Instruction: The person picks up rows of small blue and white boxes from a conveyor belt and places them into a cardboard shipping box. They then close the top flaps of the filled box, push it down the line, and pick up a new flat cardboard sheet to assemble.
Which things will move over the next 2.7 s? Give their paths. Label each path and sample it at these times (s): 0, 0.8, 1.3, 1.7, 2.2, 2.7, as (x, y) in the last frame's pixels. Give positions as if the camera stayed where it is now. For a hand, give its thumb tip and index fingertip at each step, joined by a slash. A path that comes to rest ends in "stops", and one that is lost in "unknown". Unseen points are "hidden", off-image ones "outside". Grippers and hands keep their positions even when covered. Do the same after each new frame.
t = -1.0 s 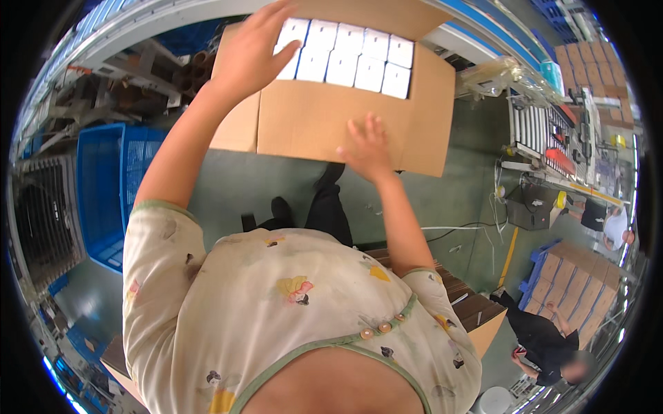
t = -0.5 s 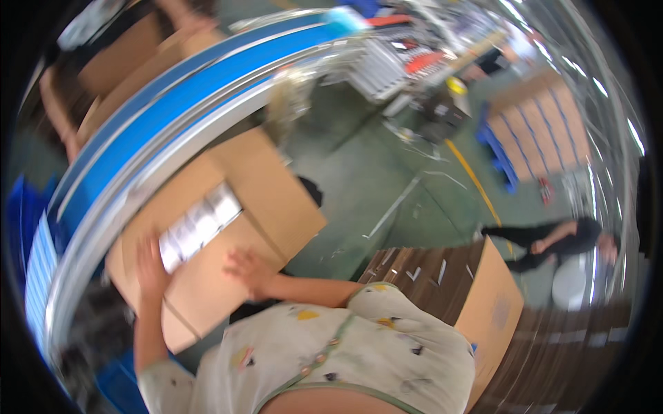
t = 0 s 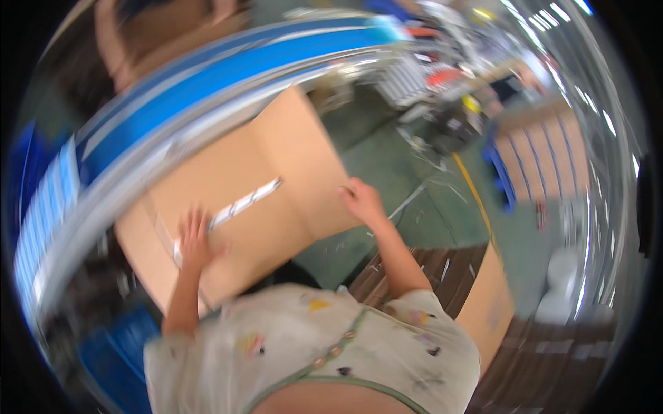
filled brown cardboard shipping box: (238, 207) (211, 224) (225, 214) (239, 207) (288, 197) (269, 216)
left hand: (226, 247)/(206, 215) (190, 295)/(172, 276) (231, 259)/(218, 237) (226, 263)/(231, 252) (221, 205)/(208, 210) (214, 221)/(200, 224)
right hand: (339, 190)/(345, 182) (253, 236)/(249, 210) (244, 237)/(243, 213) (257, 221)/(251, 198) (299, 191)/(292, 172) (311, 189)/(300, 194)

